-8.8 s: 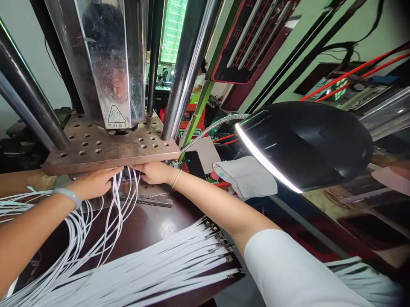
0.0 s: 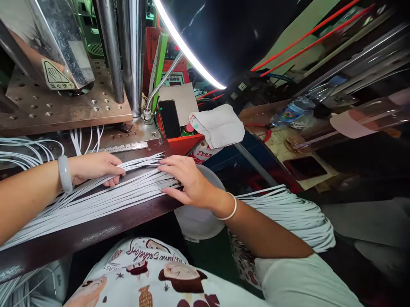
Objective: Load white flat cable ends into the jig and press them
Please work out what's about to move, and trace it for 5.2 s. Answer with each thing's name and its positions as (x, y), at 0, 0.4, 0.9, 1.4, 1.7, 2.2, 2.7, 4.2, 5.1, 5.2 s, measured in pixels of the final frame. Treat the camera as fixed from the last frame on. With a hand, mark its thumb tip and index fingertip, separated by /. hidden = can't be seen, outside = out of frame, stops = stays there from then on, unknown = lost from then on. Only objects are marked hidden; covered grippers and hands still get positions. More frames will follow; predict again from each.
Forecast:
white flat cable bunch: (128, 165) (127, 161) (112, 168) (41, 148) (85, 174) (112, 191) (116, 208) (118, 211) stops
slotted metal jig bar: (123, 148) (123, 148) (123, 148) (109, 156) (106, 187) (113, 184) (120, 181) stops
right hand: (161, 189)/(155, 170) (152, 148)/(148, 150) (137, 157)/(137, 157) (125, 156)/(120, 154) (125, 168)/(118, 161) (133, 168)/(131, 173) (125, 181)/(122, 183) (136, 181)/(125, 185) (147, 173)/(135, 174) (148, 171)/(135, 171)

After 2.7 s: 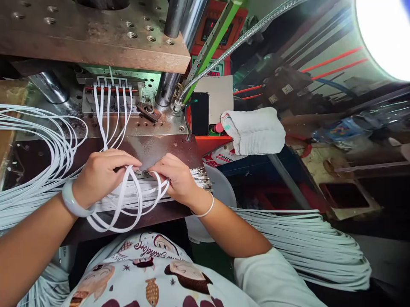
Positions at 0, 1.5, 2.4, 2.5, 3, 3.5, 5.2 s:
white flat cable bunch: (131, 198) (132, 202) (135, 205) (134, 205) (134, 201) (141, 205) (139, 202)
left hand: (133, 164)/(141, 168) (125, 168)/(136, 172) (117, 168)/(127, 174) (118, 170)/(127, 174) (122, 179)/(130, 180) (102, 163)/(111, 165) unknown
right hand: (149, 174)/(145, 175) (162, 176)/(149, 177) (174, 168)/(160, 167) (176, 167)/(163, 165) (171, 169)/(162, 171) (170, 173)/(159, 175) unknown

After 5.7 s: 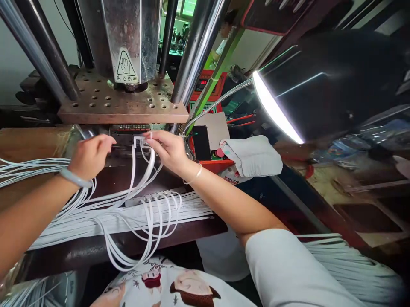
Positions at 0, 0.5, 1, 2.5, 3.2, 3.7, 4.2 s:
white flat cable bunch: (142, 171) (132, 169) (145, 154) hidden hidden hidden hidden
white flat cable bunch: (157, 223) (157, 223) (157, 223) (129, 155) stops
slotted metal jig bar: (127, 139) (137, 151) (167, 158) (158, 160) stops
left hand: (120, 143)/(122, 143) (109, 140)/(118, 154) (152, 124)/(160, 141) (121, 135)/(127, 129) (118, 164)/(110, 171) unknown
right hand: (141, 138)/(139, 144) (238, 198)/(237, 203) (153, 123)/(150, 129) (149, 133)/(143, 130) (145, 136)/(144, 135) unknown

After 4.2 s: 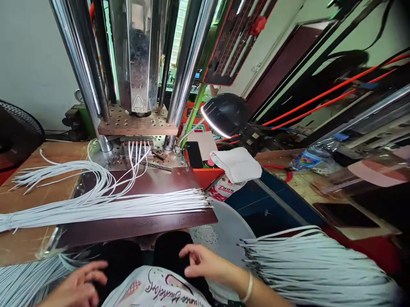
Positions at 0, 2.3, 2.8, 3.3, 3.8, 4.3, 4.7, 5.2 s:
white flat cable bunch: hidden hidden hidden (156, 183) (169, 176) (158, 179) (135, 158) (142, 167)
slotted metal jig bar: (158, 166) (158, 166) (158, 166) (158, 166) (158, 166) (158, 166) (158, 175) (155, 190)
right hand: (185, 261)/(182, 252) (161, 196)/(162, 183) (175, 186)/(173, 177) (209, 182)/(206, 173) (211, 183)/(207, 173) (175, 168)/(169, 169) (168, 174)/(166, 172) (153, 173)/(154, 173)

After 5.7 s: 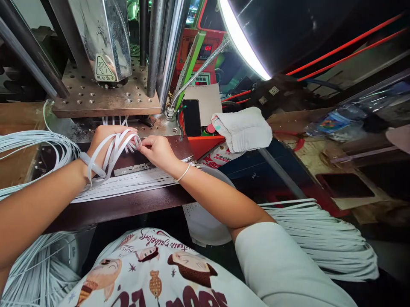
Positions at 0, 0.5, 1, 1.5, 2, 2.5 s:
white flat cable bunch: (114, 148) (131, 178) (139, 187) (144, 188) stops
slotted metal jig bar: (135, 169) (146, 164) stops
left hand: (138, 134)/(136, 137) (143, 161)/(145, 163) (137, 161)/(146, 165) (137, 166)/(144, 165) (132, 160)/(137, 163) (135, 161)/(140, 166)
right hand: (138, 147)/(137, 153) (154, 160)/(152, 166) (154, 165)/(148, 169) (159, 158)/(158, 161) (159, 162)/(152, 166) (159, 162)/(153, 165)

